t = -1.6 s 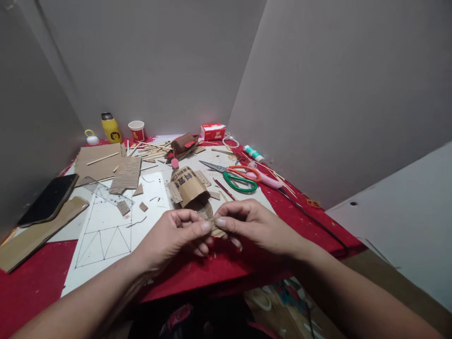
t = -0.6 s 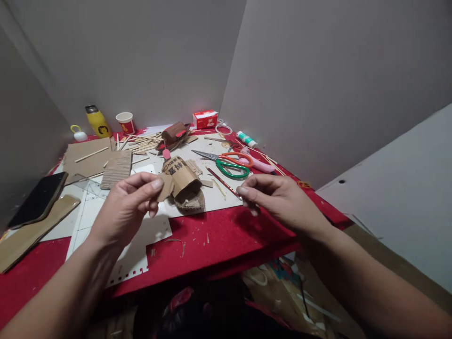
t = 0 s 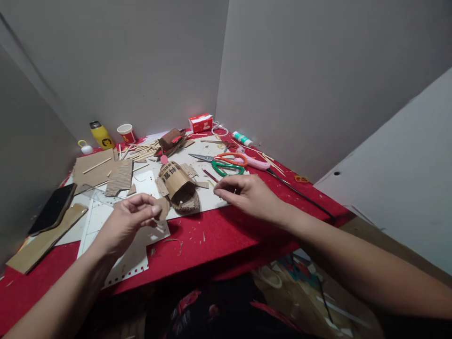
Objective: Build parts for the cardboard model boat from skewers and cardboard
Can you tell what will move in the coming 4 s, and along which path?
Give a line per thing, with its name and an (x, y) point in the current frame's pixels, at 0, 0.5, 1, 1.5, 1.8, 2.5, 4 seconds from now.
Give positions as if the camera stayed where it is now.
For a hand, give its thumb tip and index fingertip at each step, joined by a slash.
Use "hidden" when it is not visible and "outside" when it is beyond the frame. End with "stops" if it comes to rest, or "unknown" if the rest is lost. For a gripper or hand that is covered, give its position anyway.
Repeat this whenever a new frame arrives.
small octagonal cardboard piece: (162, 208) (180, 215) (180, 217) (165, 205) (162, 202) (173, 225) (171, 213)
short wooden skewer piece: (211, 183) (211, 183) (211, 183) (211, 183) (213, 190) (220, 214) (220, 203)
pink hot glue gun: (254, 162) (254, 162) (254, 162) (254, 162) (254, 162) (254, 162) (309, 114)
left hand: (163, 207)/(157, 208) (182, 216)/(178, 218) (181, 219)/(181, 221) (165, 202)/(161, 204) (162, 203)/(158, 202) (170, 221)/(166, 226) (169, 210)/(167, 211)
right hand: (215, 192)/(214, 197) (190, 201)/(186, 201) (191, 199)/(185, 197) (218, 188)/(221, 192) (219, 190)/(220, 195) (231, 205)/(225, 209) (290, 140)/(286, 137)

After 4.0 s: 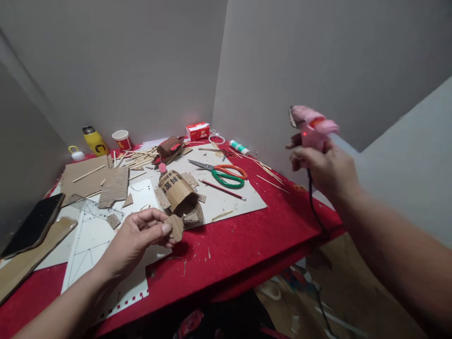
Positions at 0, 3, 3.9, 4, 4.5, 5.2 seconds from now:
small octagonal cardboard piece: (174, 229) (170, 211) (186, 234) (186, 234) (201, 238) (216, 236)
pink hot glue gun: (313, 126) (260, 238) (283, 279) (281, 280) (287, 228) (261, 218)
left hand: (173, 225)/(170, 227) (174, 219)/(169, 204) (169, 251)/(184, 241) (168, 254)/(186, 244) (208, 246)/(191, 235) (214, 254)/(224, 246)
right hand: (293, 151)/(288, 148) (228, 247)/(237, 249) (246, 272)/(251, 268) (247, 269)/(249, 268) (238, 240)/(225, 227) (217, 227)/(221, 241)

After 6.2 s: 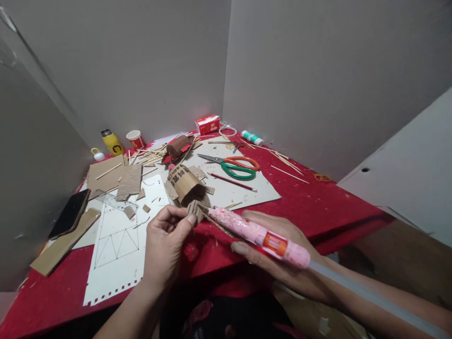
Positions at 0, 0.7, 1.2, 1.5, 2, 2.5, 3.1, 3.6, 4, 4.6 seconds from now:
small octagonal cardboard piece: (195, 212) (196, 212) (196, 211) (194, 212) (193, 212) (194, 213) (199, 214) (200, 214) (201, 215) (203, 220)
short wooden skewer piece: (233, 205) (233, 205) (233, 205) (233, 205) (233, 205) (233, 205) (242, 201) (231, 206) (222, 203) (218, 204)
pink hot glue gun: (258, 236) (259, 236) (258, 239) (272, 200) (284, 169) (287, 174) stops
left hand: (195, 214)/(188, 218) (195, 215)/(188, 219) (195, 214)/(188, 219) (192, 214)/(185, 218) (194, 214)/(184, 216) (193, 215)/(185, 217) (198, 219)/(190, 219) (202, 218)/(193, 218) (202, 220)/(196, 214) (205, 223)/(201, 215)

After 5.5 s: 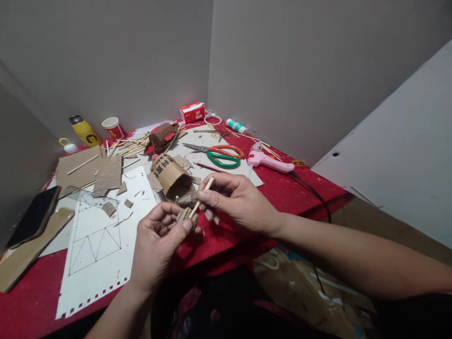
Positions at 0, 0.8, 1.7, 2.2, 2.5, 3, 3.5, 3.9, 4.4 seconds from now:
small octagonal cardboard piece: (188, 220) (184, 224) (182, 223) (215, 242) (223, 242) (230, 261) (223, 244) (219, 248) (221, 251)
short wooden skewer piece: (201, 198) (199, 201) (201, 204) (227, 209) (233, 211) (233, 223) (232, 211) (231, 217) (230, 221)
left hand: (192, 219)/(184, 215) (183, 215)/(185, 213) (152, 200)/(185, 204) (216, 241)/(212, 223) (226, 248)/(216, 226) (220, 243)/(215, 239) (218, 247)/(206, 235) (224, 247)/(214, 247) (224, 244)/(212, 232)
right hand: (196, 195)/(201, 200) (194, 203)/(199, 203) (199, 202)/(200, 204) (222, 205)/(220, 208) (225, 209)/(220, 207) (227, 220)/(203, 202) (223, 209)/(214, 201) (222, 215)/(214, 207) (221, 222)/(213, 214)

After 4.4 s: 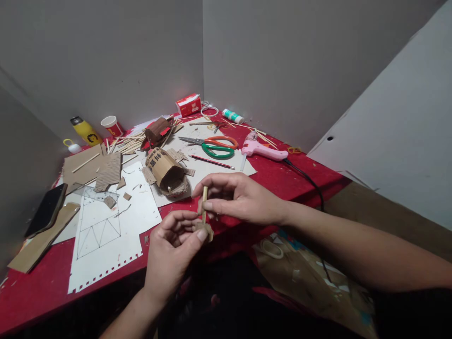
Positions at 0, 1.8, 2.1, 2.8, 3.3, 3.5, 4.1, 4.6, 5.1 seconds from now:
small octagonal cardboard piece: (204, 234) (127, 233) (139, 226) (146, 230) (170, 234) (176, 235) (180, 235) (178, 226) (178, 224)
short wooden skewer piece: (205, 205) (134, 205) (134, 197) (146, 204) (167, 208) (173, 209) (177, 212) (178, 204) (177, 202)
right hand: (203, 208)/(196, 202) (129, 206)/(135, 203) (129, 197)/(135, 194) (140, 192)/(144, 198) (159, 194)/(164, 201) (165, 195)/(168, 202) (171, 196)/(175, 204) (174, 190)/(175, 197) (172, 187)/(175, 194)

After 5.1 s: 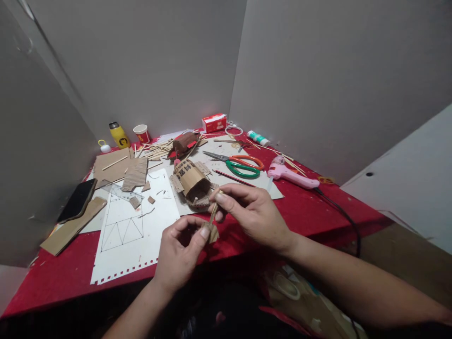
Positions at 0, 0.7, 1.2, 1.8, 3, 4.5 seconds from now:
small octagonal cardboard piece: (211, 233) (220, 239) (221, 227) (211, 231) (203, 232) (204, 232)
short wooden skewer piece: (215, 210) (221, 210) (226, 203) (216, 204) (195, 200) (194, 205)
left hand: (208, 226)/(210, 230) (220, 234)/(215, 219) (221, 238)/(212, 245) (206, 232)/(205, 242) (191, 225)/(189, 213) (211, 230)/(201, 221)
right hand: (214, 195)/(211, 203) (218, 196)/(209, 202) (226, 185)/(217, 190) (218, 191)/(208, 188) (211, 228)/(216, 234) (212, 229)/(216, 237)

